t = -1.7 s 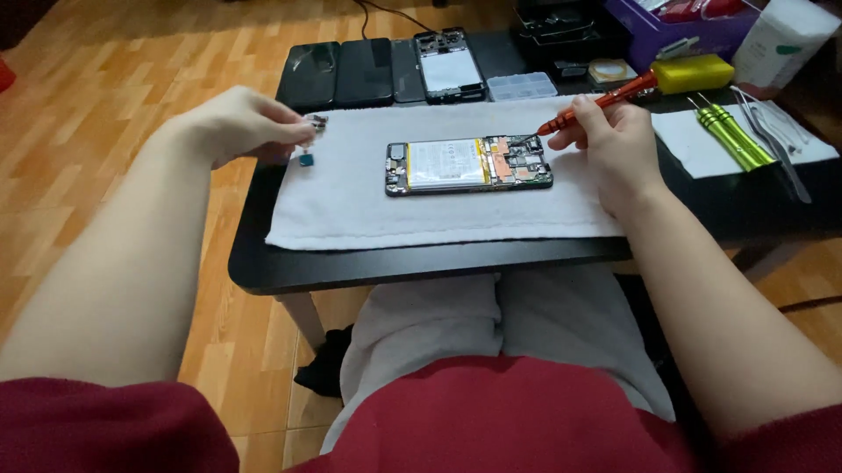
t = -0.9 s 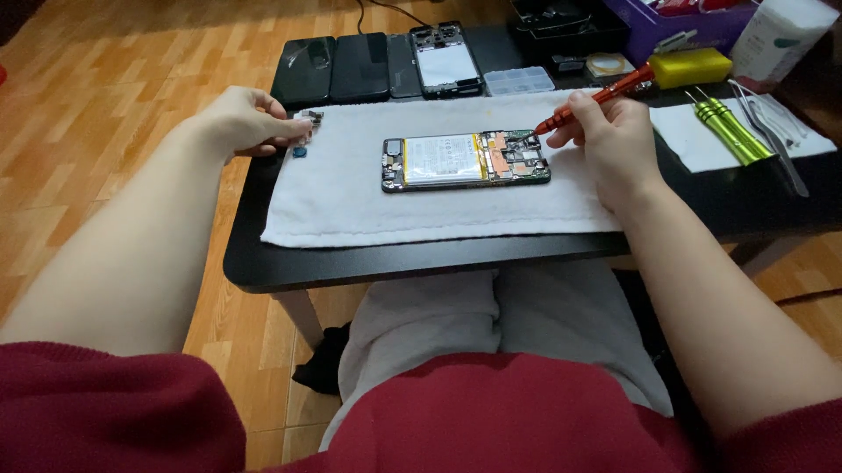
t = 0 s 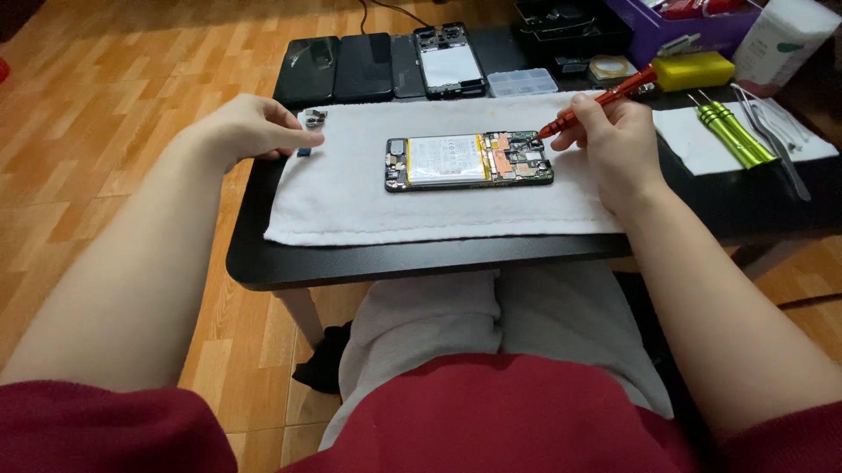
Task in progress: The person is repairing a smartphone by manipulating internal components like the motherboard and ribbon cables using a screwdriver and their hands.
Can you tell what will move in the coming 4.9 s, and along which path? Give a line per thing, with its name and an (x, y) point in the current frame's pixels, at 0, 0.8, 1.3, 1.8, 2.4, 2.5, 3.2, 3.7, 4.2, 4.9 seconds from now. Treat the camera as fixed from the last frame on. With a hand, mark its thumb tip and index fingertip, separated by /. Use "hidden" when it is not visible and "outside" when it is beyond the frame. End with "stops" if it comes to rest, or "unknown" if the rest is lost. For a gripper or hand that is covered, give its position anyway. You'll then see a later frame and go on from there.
red precision screwdriver: (595, 104) (616, 98) (624, 93) (615, 93) (611, 95) (610, 96) (570, 117) (572, 119) (592, 108) (593, 85)
left hand: (324, 140)/(299, 140) (450, 135)/(433, 119) (462, 137)/(450, 133) (466, 136)/(452, 135) (466, 135)/(451, 134) (466, 135)/(452, 134) (466, 137)/(451, 134) (466, 140)/(449, 134) (462, 132)/(451, 134) (273, 107)/(352, 79)
right hand: (575, 96)/(561, 118) (588, 87)/(580, 100) (605, 75)/(589, 102) (592, 79)/(585, 99) (587, 82)/(579, 102) (587, 84)/(578, 103) (545, 109)/(533, 118) (547, 106)/(532, 117) (574, 100)/(563, 113) (557, 82)/(564, 93)

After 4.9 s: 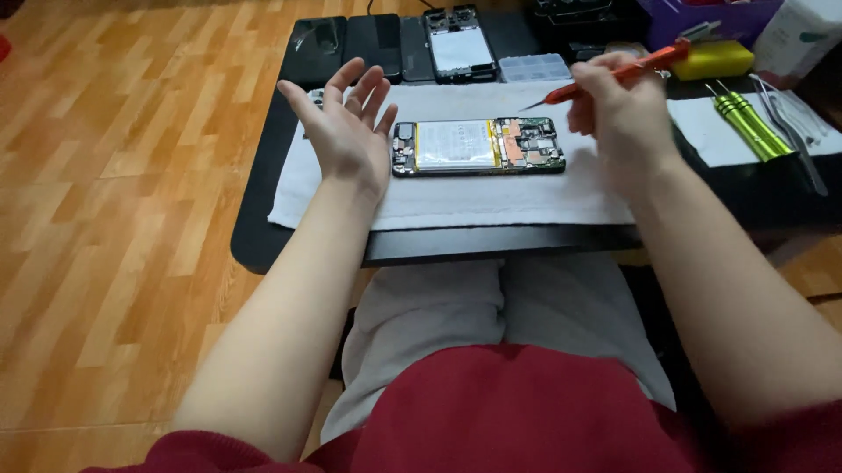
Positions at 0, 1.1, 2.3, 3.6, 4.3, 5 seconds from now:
red precision screwdriver: (612, 75) (586, 107) (587, 111) (584, 109) (592, 107) (585, 107)
left hand: (282, 90)/(362, 63) (388, 70)/(427, 80) (514, 176)/(476, 121) (516, 176)/(470, 119) stops
right hand: (574, 71)/(581, 82) (585, 61)/(566, 115) (574, 72)/(548, 124) (552, 88)/(532, 134) (558, 86)/(528, 121) (552, 84)/(526, 131)

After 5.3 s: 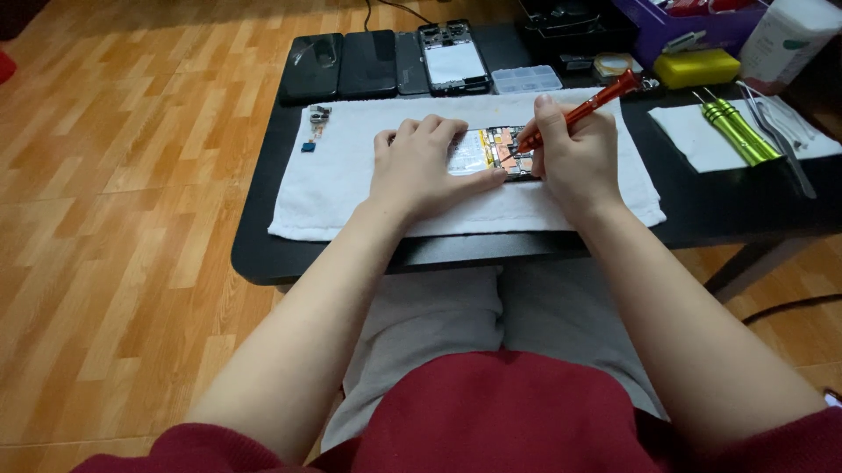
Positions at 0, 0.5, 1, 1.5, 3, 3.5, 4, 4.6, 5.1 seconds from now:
red precision screwdriver: (574, 116) (567, 120) (565, 126) (566, 125) (567, 121) (573, 147) (571, 156) (571, 165) (572, 165)
left hand: (508, 176)/(464, 127) (484, 169)/(463, 129) (480, 166)/(463, 127) (496, 178)/(463, 127) (498, 178)/(463, 128) (486, 179)/(466, 128) (486, 180)/(466, 128) (499, 180)/(463, 129) (498, 179)/(463, 128)
right hand: (542, 93)/(517, 141) (532, 99)/(512, 148) (533, 115)/(514, 153) (531, 116)/(511, 141) (533, 114)/(521, 137) (586, 102)/(537, 152) (568, 150)/(566, 160) (544, 147)/(569, 175) (548, 146)/(570, 176)

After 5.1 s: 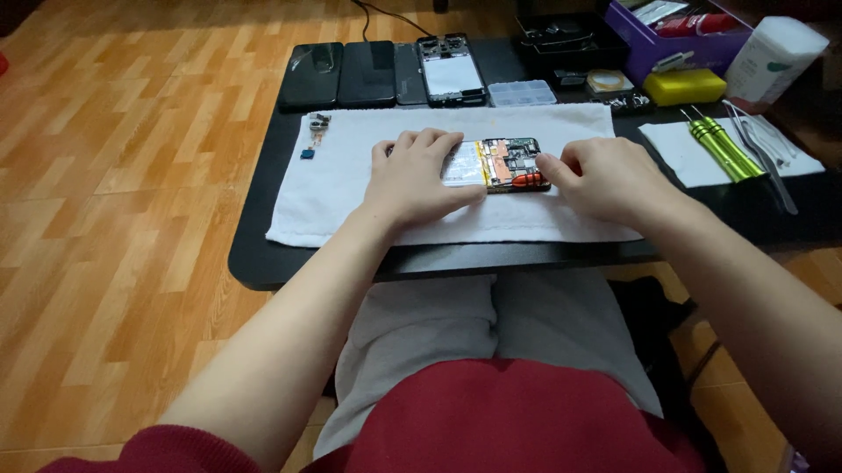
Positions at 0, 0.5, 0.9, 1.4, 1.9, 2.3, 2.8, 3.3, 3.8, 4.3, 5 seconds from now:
silver phone battery with yellow edges: (462, 164) (462, 164) (462, 164) (462, 164) (462, 164) (462, 164) (462, 164) (460, 167) (461, 149) (406, 77) (443, 67)
left hand: (492, 189)/(458, 138) (491, 190)/(458, 140) (493, 190)/(458, 139) (493, 188)/(458, 138) (490, 190)/(457, 139) (491, 188)/(458, 139) (490, 189)/(459, 138) (488, 189)/(460, 140) (482, 168)/(457, 119) (425, 46)/(418, 52) (450, 74)/(422, 73)
right hand: (540, 158)/(561, 187) (538, 153)/(573, 171) (542, 163)/(563, 196) (541, 164)/(564, 204) (539, 156)/(572, 176) (539, 163)/(560, 194) (541, 166)/(561, 205) (536, 166)/(558, 204) (557, 153)/(560, 191) (571, 148)/(588, 200) (567, 161)/(570, 209)

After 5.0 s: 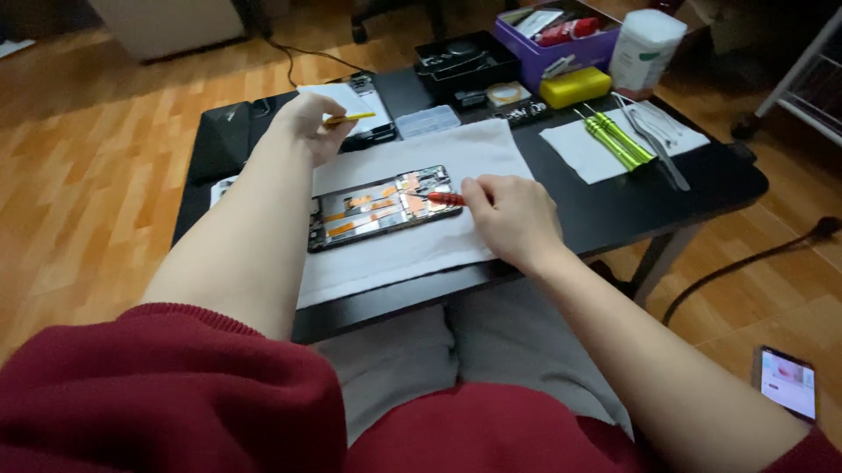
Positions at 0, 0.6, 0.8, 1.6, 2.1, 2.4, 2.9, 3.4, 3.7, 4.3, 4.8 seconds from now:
red precision screwdriver: (474, 201) (467, 202) (466, 202) (459, 191) (488, 124) (479, 139) (463, 88) (491, 99) (505, 113) (422, 128) (396, 163)
silver phone battery with yellow edges: (335, 105) (342, 108) (342, 107) (355, 108) (348, 119) stops
opened smartphone with exposed motherboard: (376, 209) (376, 209) (376, 209) (376, 209) (376, 209) (376, 209) (376, 209) (417, 209) (415, 206) (408, 201) (414, 205)
left hand: (343, 111)/(321, 112) (323, 108)/(317, 117) (312, 104)/(316, 115) (339, 113)/(315, 101) (347, 114)/(324, 107) (327, 133)/(328, 123) (287, 186)/(313, 166) (298, 158)/(329, 153) (357, 245)/(344, 176) (349, 223)/(331, 138) (327, 193)/(337, 165)
right hand: (462, 177)/(479, 221) (456, 177)/(478, 223) (459, 176)/(478, 222) (461, 172)/(469, 202) (492, 173)/(473, 145) (492, 168)/(476, 116) (459, 95)/(467, 62) (499, 64)/(457, 98) (493, 88)/(480, 121) (385, 116)/(402, 151) (364, 159)/(390, 188)

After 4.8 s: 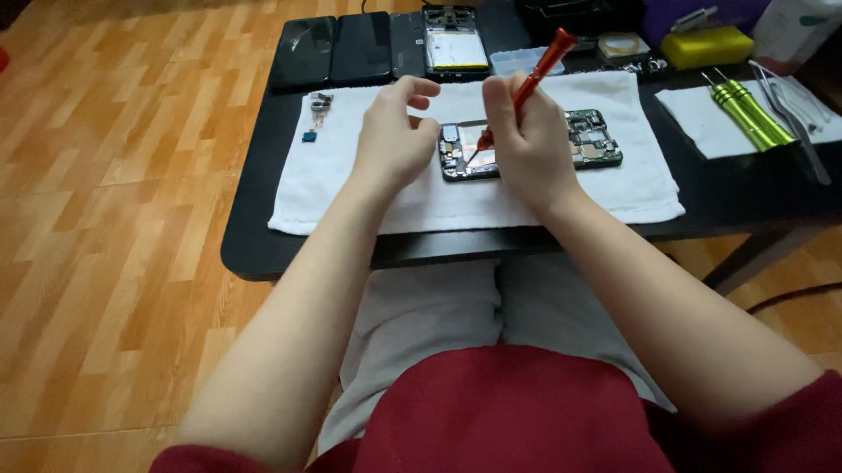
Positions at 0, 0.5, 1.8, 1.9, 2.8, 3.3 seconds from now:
red precision screwdriver: (522, 95) (509, 95) (491, 92) (493, 93) (500, 110) (498, 94)
left hand: (427, 122)/(441, 95) (457, 134)/(459, 116) (462, 137)/(459, 127) (458, 137)/(461, 126) (462, 141)/(463, 133) (461, 141)/(456, 131)
right hand: (492, 83)/(503, 124) (481, 90)/(483, 122) (437, 113)/(469, 161) (443, 122)/(463, 152) (475, 161)/(479, 157) (443, 118)/(490, 139)

